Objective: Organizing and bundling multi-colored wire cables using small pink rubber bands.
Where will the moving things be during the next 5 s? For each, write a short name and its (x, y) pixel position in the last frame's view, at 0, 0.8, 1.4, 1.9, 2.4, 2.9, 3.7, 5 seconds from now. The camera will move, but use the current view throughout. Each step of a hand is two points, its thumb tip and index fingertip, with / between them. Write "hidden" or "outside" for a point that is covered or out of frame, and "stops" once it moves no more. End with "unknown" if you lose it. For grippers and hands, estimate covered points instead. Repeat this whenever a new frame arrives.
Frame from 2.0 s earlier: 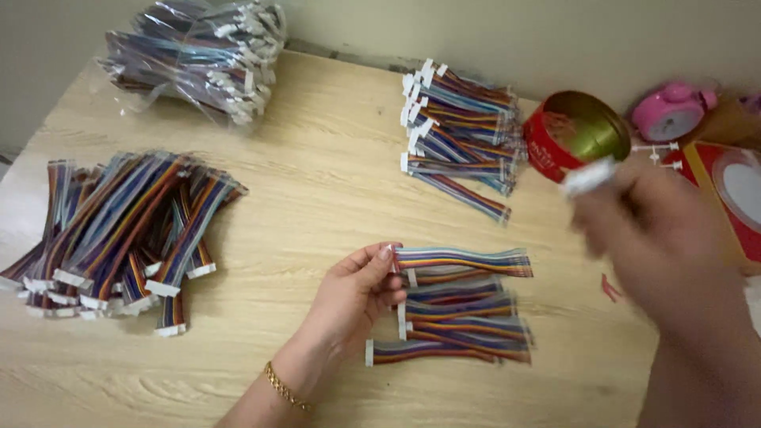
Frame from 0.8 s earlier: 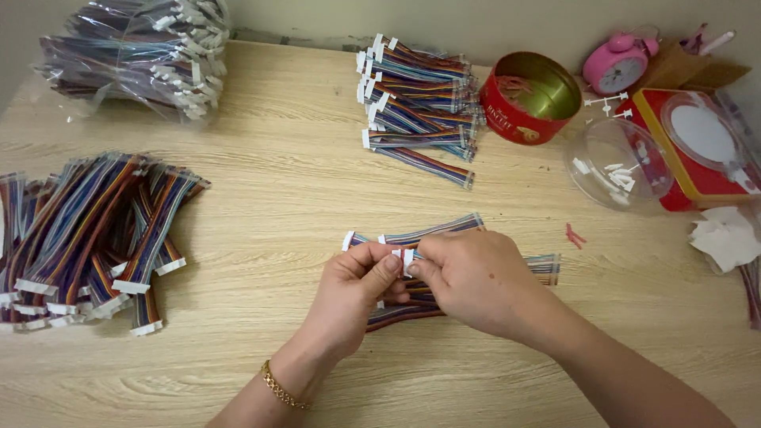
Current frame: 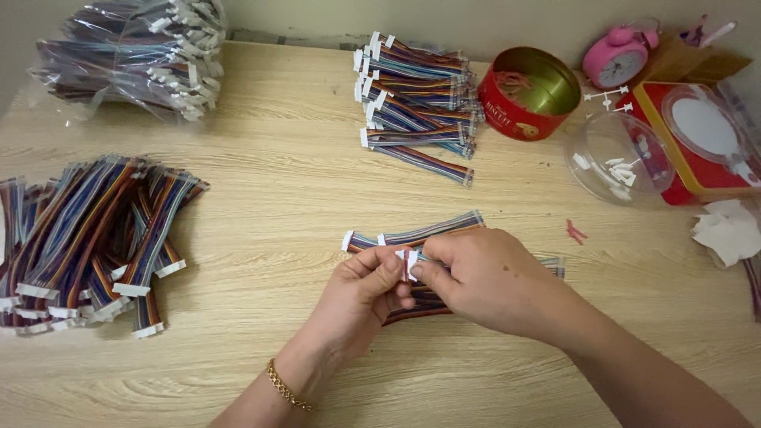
multi-colored ribbon cable: (485, 269) (484, 277) (482, 281) (484, 280) (472, 274) (479, 277) stops
left hand: (393, 258)/(408, 260) (403, 272)/(411, 275) (404, 271)/(413, 276) (409, 273)/(412, 280) (393, 260)/(403, 268) (399, 263)/(408, 270) stops
right hand: (416, 269)/(434, 274) (420, 281)/(436, 285) (419, 283)/(436, 287) (420, 284)/(438, 287) (418, 273)/(440, 287) (415, 278)/(438, 286) (418, 278)/(439, 288) (418, 279)/(437, 292)

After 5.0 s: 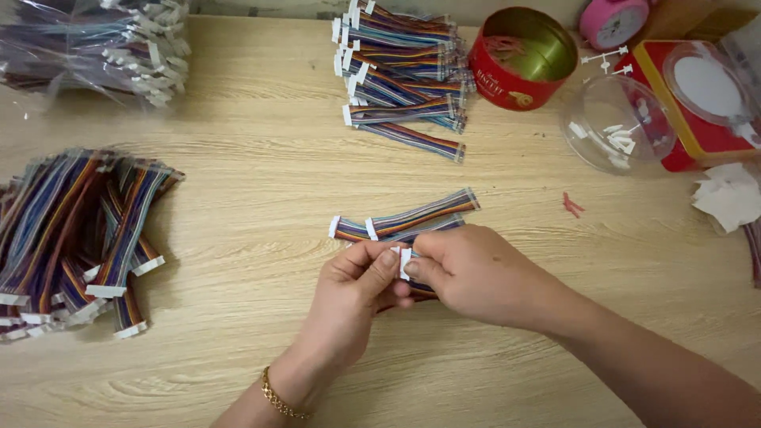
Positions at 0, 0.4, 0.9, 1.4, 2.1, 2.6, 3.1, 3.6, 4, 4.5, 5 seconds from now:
multi-colored ribbon cable: (442, 260) (432, 250) (409, 265) stops
multi-colored ribbon cable: (471, 266) (472, 257) (516, 246) (642, 227) (581, 197) (565, 266) (443, 269) (456, 263) (450, 260) (450, 263) (454, 276)
multi-colored ribbon cable: (400, 114) (400, 114) (400, 114) (405, 118) (401, 229) (398, 209) (402, 194) (396, 196) (423, 220) (425, 259) (439, 265)
small pink rubber band: (398, 260) (385, 249) hidden hidden hidden hidden hidden hidden hidden hidden hidden
small pink rubber band: (573, 204) (573, 204) (573, 204) (573, 204) (563, 197) (517, 251) (360, 234) (380, 231) (385, 243) (392, 264) (399, 280)
left hand: (392, 253)/(404, 256) (375, 239)/(390, 239) (332, 162)/(319, 156) (343, 123)/(331, 120) (327, 236)/(329, 229) (347, 232)/(352, 222) (347, 232)/(350, 218) (342, 227)/(344, 205) (382, 252)/(392, 239) (384, 259)/(389, 267) (393, 278)/(403, 279)
right hand: (408, 265)/(430, 278) (417, 253)/(429, 266) (498, 251)/(496, 256) (608, 226)/(625, 226) (556, 197)/(571, 201) (520, 236)/(519, 229) (380, 229)/(372, 229) (417, 217)/(401, 219) (400, 243)/(387, 238) (404, 278)/(378, 250) (414, 299)/(401, 267)

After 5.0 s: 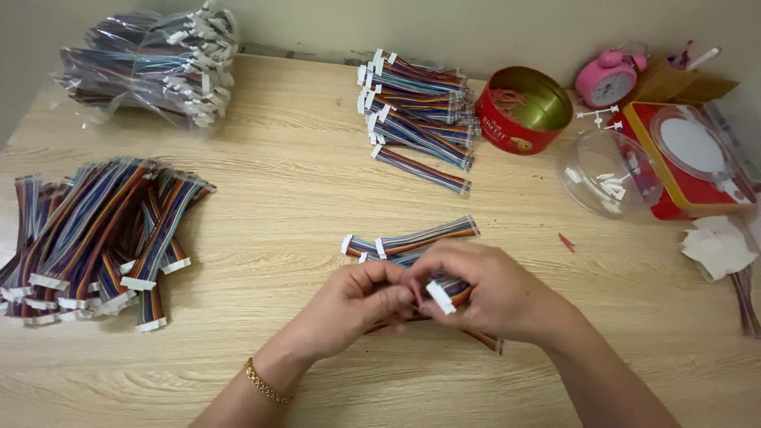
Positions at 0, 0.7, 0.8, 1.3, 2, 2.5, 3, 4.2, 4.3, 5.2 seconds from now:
multi-colored ribbon cable: (464, 294) (482, 272) (480, 276) (513, 277) (585, 328) (457, 312) (453, 297) (445, 312) (448, 309) (450, 303)
multi-colored ribbon cable: (449, 285) (469, 261) (462, 258) (428, 266) (451, 273) (474, 268) (477, 260) (476, 273) (479, 272) (475, 267)
small pink rubber band: (416, 291) (402, 271) (402, 272) (386, 268) (382, 260) (390, 266) (399, 274) hidden hidden hidden
left hand: (407, 295)/(416, 297) (394, 271)/(399, 252) (393, 270)/(399, 251) (383, 264)/(390, 262) (380, 256)/(387, 252) (385, 267)/(393, 263) (387, 273)/(397, 263) (407, 280)/(410, 278) (403, 281)/(405, 281) (403, 279)/(410, 274)
right hand: (426, 313)/(417, 283) (408, 293)/(403, 256) (416, 299)/(401, 259) (443, 282)/(446, 223) (524, 324)/(524, 324) (424, 314)/(393, 258) (418, 306)/(394, 258) (424, 309)/(398, 271) (430, 308)/(403, 266) (432, 304)/(406, 269)

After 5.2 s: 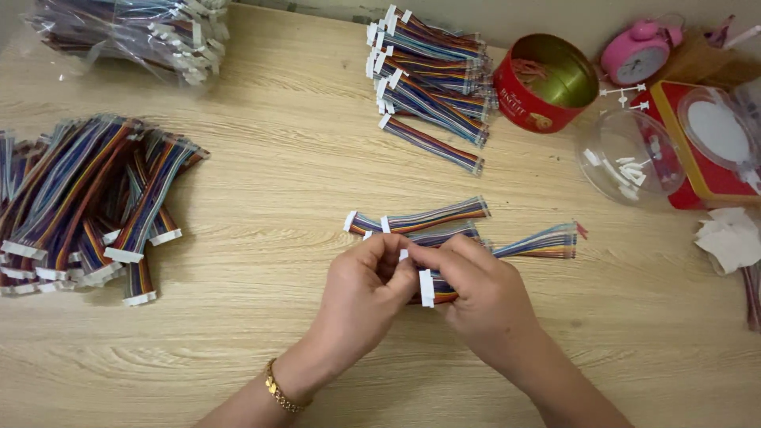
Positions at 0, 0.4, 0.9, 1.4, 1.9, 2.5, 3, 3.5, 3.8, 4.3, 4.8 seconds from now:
multi-colored ribbon cable: (464, 288) (471, 283) (476, 273) (476, 277) (475, 283) (475, 284) (480, 286) (505, 278) (502, 276) (501, 273) (486, 278)
multi-colored ribbon cable: (493, 251) (498, 248) (493, 243) (489, 246) (496, 242) (490, 248) (470, 245) (466, 248) (464, 267) (471, 255) (450, 245)
small pink rubber band: hidden hidden (418, 251) (415, 254) (417, 258) (415, 261) (396, 241) (414, 259) (422, 270) (419, 263) (412, 259)
left hand: (413, 259)/(421, 254) (409, 251)/(420, 245) (409, 244)/(419, 243) (407, 249)/(416, 244) (409, 254)/(414, 252) (413, 260)/(420, 255) (395, 232)/(404, 241) (410, 263)/(419, 256) (416, 275)/(425, 267) (409, 262)/(422, 257) (403, 260)/(414, 256)
right hand: (442, 287)/(417, 249) (427, 280)/(420, 242) (421, 269)/(414, 234) (422, 279)/(415, 235) (428, 287)/(416, 242) (435, 292)/(414, 248) (448, 289)/(437, 274) (433, 264)/(456, 270) (438, 277)/(455, 279) (436, 267)/(459, 273) (426, 272)/(444, 276)

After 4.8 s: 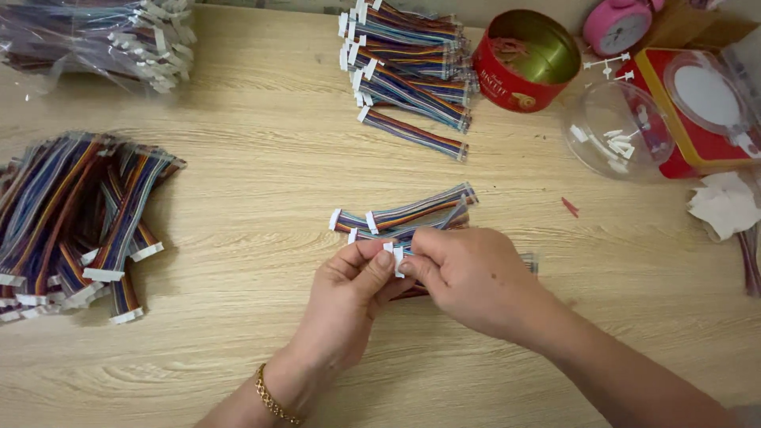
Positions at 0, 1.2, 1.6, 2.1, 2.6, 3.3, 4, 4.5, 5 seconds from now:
multi-colored ribbon cable: (467, 263) (588, 225) (617, 256) (529, 284) (428, 254) (448, 258) (466, 260) (444, 268) (439, 267)
multi-colored ribbon cable: (430, 233) (414, 249) (414, 249) (414, 249) hidden hidden hidden hidden hidden
multi-colored ribbon cable: (413, 133) (404, 143) (411, 131) (406, 213) (428, 228) (433, 239) (456, 233) (430, 243) (418, 244)
small pink rubber band: (570, 207) (570, 205) (591, 202) (486, 243) (363, 243) (362, 249) hidden hidden hidden
left hand: (385, 252)/(396, 248) (347, 134)/(346, 119) (344, 116)/(343, 117) (354, 213)/(364, 204) (365, 229)/(374, 221) (375, 244)/(371, 227) (380, 248)/(385, 234) (380, 255)/(370, 232) (374, 252)/(355, 225)
right hand: (407, 262)/(426, 265) (557, 217)/(574, 225) (574, 225)/(572, 230) (487, 238)/(474, 235) (395, 264)/(383, 200) (396, 277)/(382, 228) (410, 285)/(390, 238) (403, 292)/(384, 243) (395, 289)/(382, 243)

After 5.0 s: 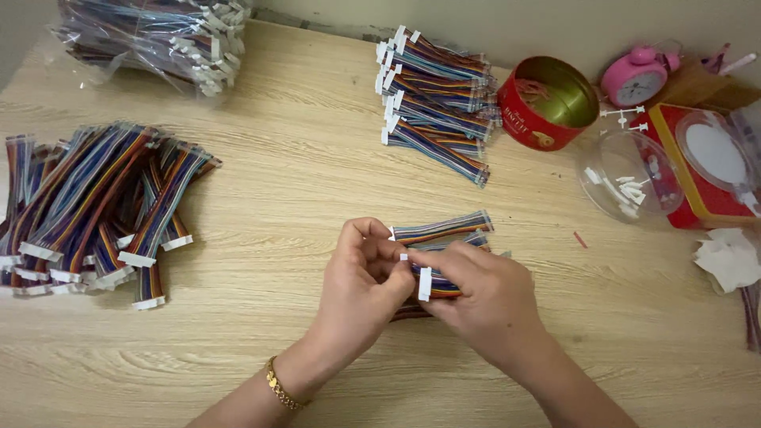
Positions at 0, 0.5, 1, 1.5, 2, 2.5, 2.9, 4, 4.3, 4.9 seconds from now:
multi-colored ribbon cable: (470, 285) (473, 289) (479, 290) (483, 277) (503, 281) (480, 277) (481, 284) (486, 286) (485, 287) (487, 281)
left hand: (405, 263)/(390, 234) (405, 263)/(396, 249) (410, 269)/(398, 250) (411, 258)/(414, 240) (405, 258)/(414, 251) (406, 256)/(416, 251) (410, 262)/(421, 256) (414, 267)/(425, 264) stops
right hand: (422, 302)/(416, 255) (427, 301)/(415, 263) (429, 301)/(418, 259) (427, 287)/(431, 249) (444, 282)/(463, 286) (431, 296)/(430, 248) (442, 299)/(422, 250) (439, 297)/(425, 251) (452, 302)/(424, 253) (438, 292)/(428, 253)

